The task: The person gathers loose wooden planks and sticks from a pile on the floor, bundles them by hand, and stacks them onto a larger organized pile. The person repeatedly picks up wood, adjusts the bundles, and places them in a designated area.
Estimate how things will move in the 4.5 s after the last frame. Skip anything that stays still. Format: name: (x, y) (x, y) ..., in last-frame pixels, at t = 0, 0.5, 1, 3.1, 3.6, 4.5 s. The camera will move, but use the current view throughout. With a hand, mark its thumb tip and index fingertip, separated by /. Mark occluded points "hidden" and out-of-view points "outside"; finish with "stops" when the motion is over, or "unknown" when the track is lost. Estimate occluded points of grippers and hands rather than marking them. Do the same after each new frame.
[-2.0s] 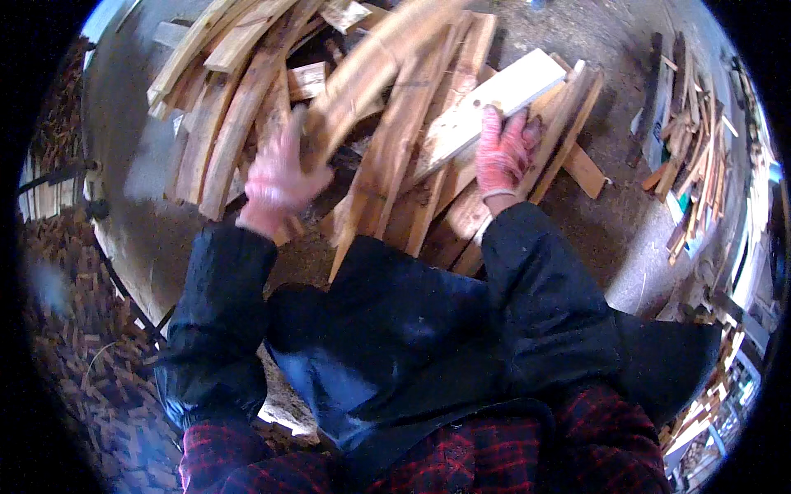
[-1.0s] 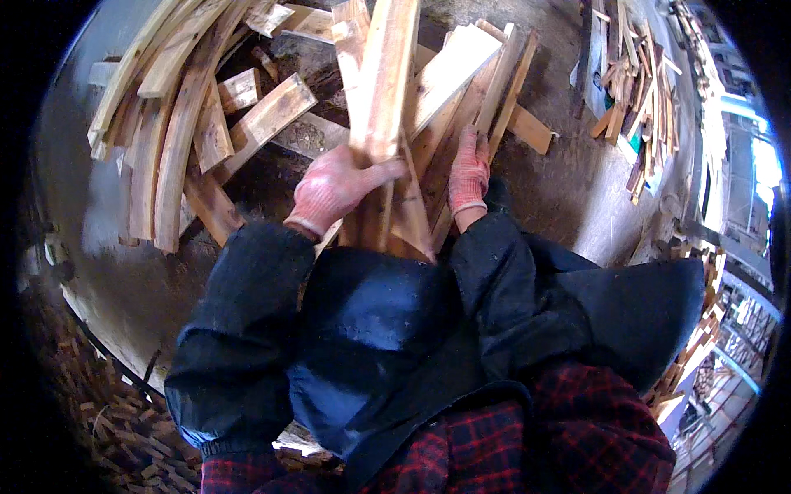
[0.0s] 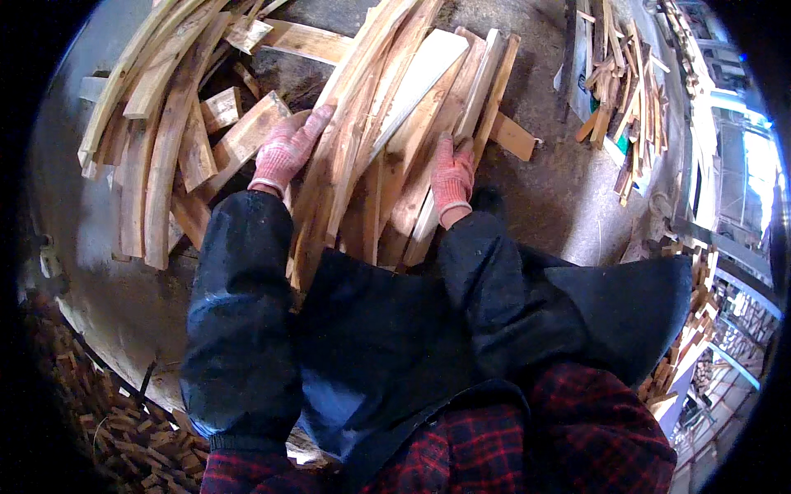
left hand: (329, 111)/(318, 115) (333, 75)/(343, 98) (343, 86)/(369, 105) unknown
right hand: (451, 133)/(469, 137) (470, 135)/(444, 133) (469, 144)/(436, 141) unknown

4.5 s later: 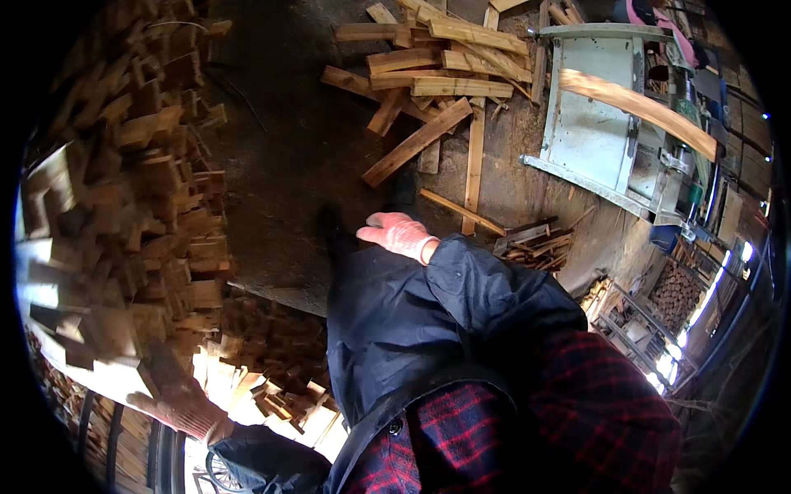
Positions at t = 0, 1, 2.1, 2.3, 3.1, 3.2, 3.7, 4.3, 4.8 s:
bundle of wooden planks: (476, 37) (476, 37) (476, 37) (476, 37) (473, 38) (472, 37) (451, 61) (449, 87) (440, 97)
bundle of wooden planks: (439, 84) (439, 84) (419, 132) (417, 132) (411, 126) stops
left hand: (130, 390)/(141, 355) (350, 196)/(365, 199) (403, 148)/(413, 142) (400, 149)/(410, 140) (462, 108)/(440, 105) (482, 97)/(456, 93) (467, 80)/(466, 82) (455, 103)/(454, 107) (444, 105)/(446, 117)
right hand: (361, 232)/(371, 227) (449, 145)/(459, 125) (452, 116)/(440, 95) (450, 119)/(439, 99) (477, 22)/(482, 19) (475, 17)/(480, 17) (460, 35)/(466, 41) (460, 73)/(458, 71) (451, 76)/(452, 83)

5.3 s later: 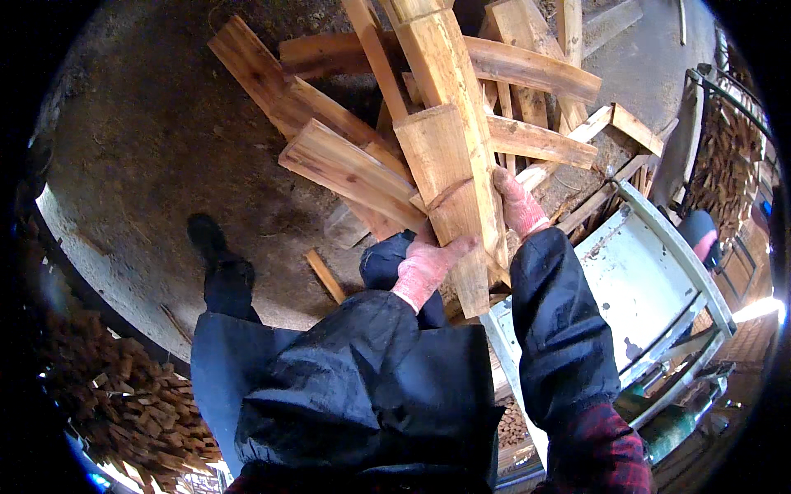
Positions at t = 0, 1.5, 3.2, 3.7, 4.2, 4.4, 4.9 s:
bundle of wooden planks: (447, 154) (205, 389) hidden hidden hidden hidden hidden
left hand: (471, 236)/(446, 218) (208, 351)/(245, 332) unknown
right hand: (497, 167)/(472, 165) (218, 409)/(258, 294) unknown

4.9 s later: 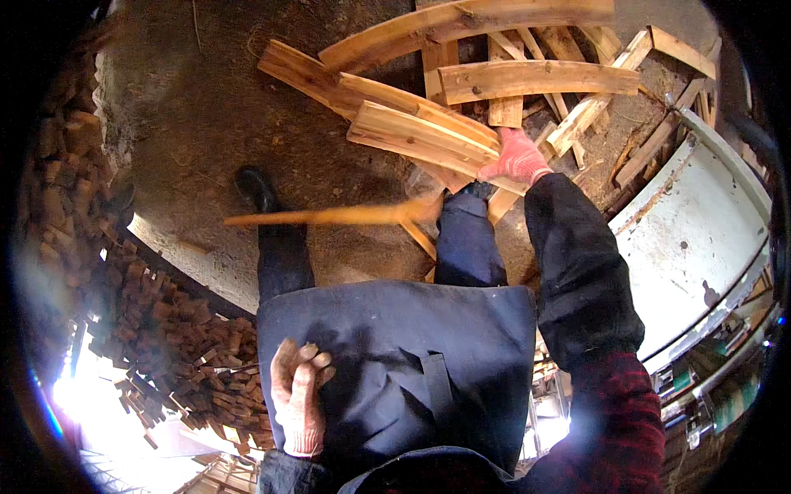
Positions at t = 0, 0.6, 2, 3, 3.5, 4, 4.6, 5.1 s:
bundle of wooden planks: (414, 133) (388, 131) (340, 122) (346, 115) (335, 111) (336, 112) (327, 205) (353, 254)
thin orange-brown wooden stick: (328, 216) (293, 172) stops
left hand: (301, 366)/(289, 341) (406, 258)/(383, 225) (357, 149)/(359, 147) (340, 144)/(356, 146) (330, 149)/(341, 150) (323, 140)/(338, 137) (365, 257)/(377, 234) (358, 270)/(376, 241)
right hand: (482, 180)/(503, 134) (448, 203)/(458, 160) (459, 43)/(470, 13) (433, 52)/(471, 47) (370, 99)/(387, 78) (376, 68)/(376, 94) (377, 159)/(377, 169) (372, 180)/(369, 174)

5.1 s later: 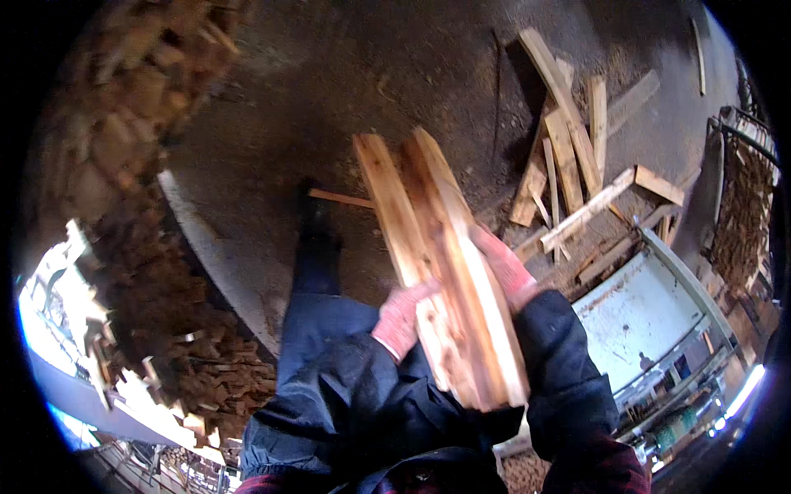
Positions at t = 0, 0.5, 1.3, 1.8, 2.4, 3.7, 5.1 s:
thin pale wooden stick: hidden hidden (558, 225) (558, 225) (542, 196) (512, 406) hidden
bundle of wooden planks: hidden hidden (589, 216) (589, 216) (589, 216) (589, 216) (400, 201)

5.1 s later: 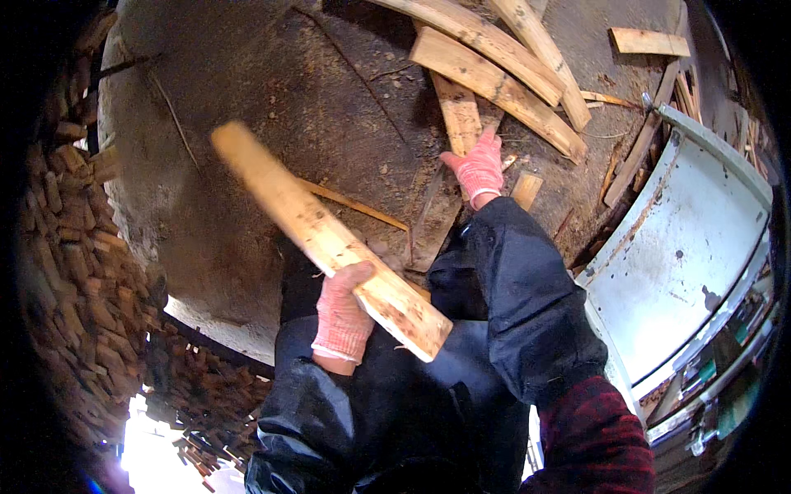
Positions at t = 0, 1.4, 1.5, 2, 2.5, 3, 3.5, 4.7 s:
bundle of wooden planks: (328, 241) (370, 227) (365, 230) (365, 237) (360, 241) (346, 244) (379, 233) hidden
pair of pale wooden planks: (488, 40) (488, 40) (488, 40) (488, 40) (527, 7) (510, 55) (509, 193) hidden
left hand: (363, 269)/(364, 242) (367, 251)/(385, 232) (347, 246)/(384, 228) (369, 254)/(393, 240) (371, 253)/(391, 239) (362, 252)/(382, 240) (419, 278)/(413, 262) unknown
right hand: (445, 156)/(493, 128) (426, 199)/(457, 150) (350, 232)/(396, 191) (425, 56)/(448, 13) (535, 79)/(560, 48) (506, 84)/(520, 79) (531, 199)/(497, 192) unknown

